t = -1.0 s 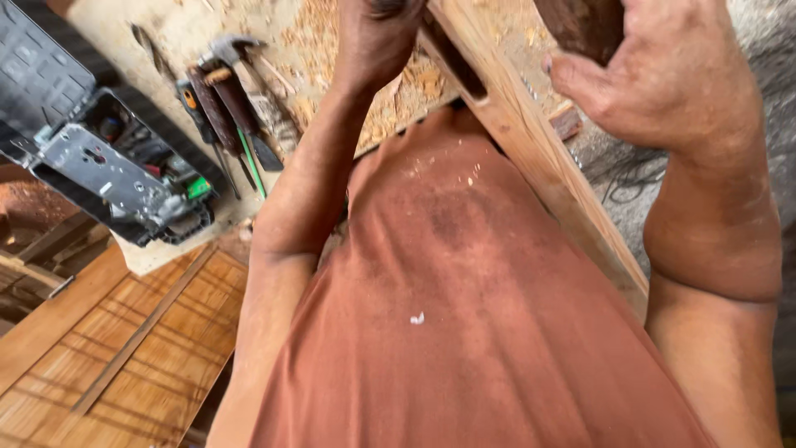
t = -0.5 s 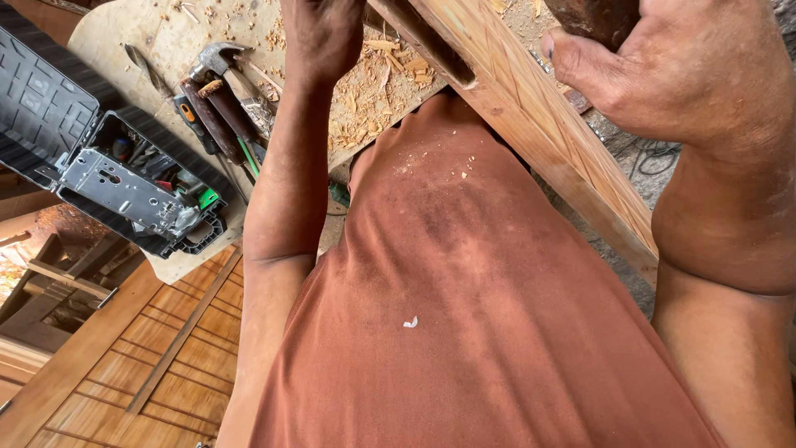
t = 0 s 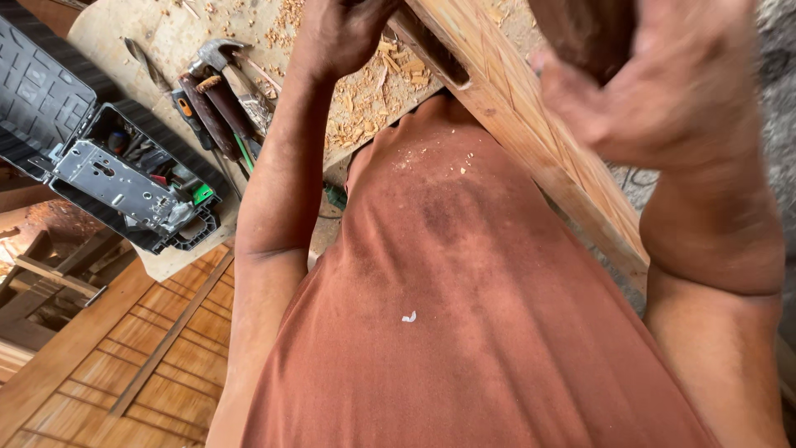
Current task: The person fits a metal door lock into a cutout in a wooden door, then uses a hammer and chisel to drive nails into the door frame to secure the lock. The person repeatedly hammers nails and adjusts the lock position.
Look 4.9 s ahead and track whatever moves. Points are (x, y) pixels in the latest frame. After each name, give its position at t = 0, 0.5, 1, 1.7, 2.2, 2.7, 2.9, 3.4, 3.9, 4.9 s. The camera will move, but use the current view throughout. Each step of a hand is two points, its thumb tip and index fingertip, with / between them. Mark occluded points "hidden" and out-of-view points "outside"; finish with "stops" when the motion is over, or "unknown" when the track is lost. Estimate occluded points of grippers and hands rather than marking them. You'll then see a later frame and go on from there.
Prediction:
claw hammer with thick dark wooden handle: (585, 34) (531, 33) (585, 44) outside (530, 25) (574, 18) (581, 17) outside (562, 11) (530, 42)
chisel with round grey handle end: (363, 13) (362, 24) outside outside outside outside outside outside outside hidden
left hand: outside (416, 13)/(410, 8) outside outside outside outside outside outside outside (451, 29)/(450, 4)
right hand: (527, 63)/outside (524, 84)/outside (571, 109)/(621, 37) (535, 44)/outside (540, 86)/(567, 19) (561, 87)/(604, 16) (571, 78)/outside (559, 57)/outside unknown

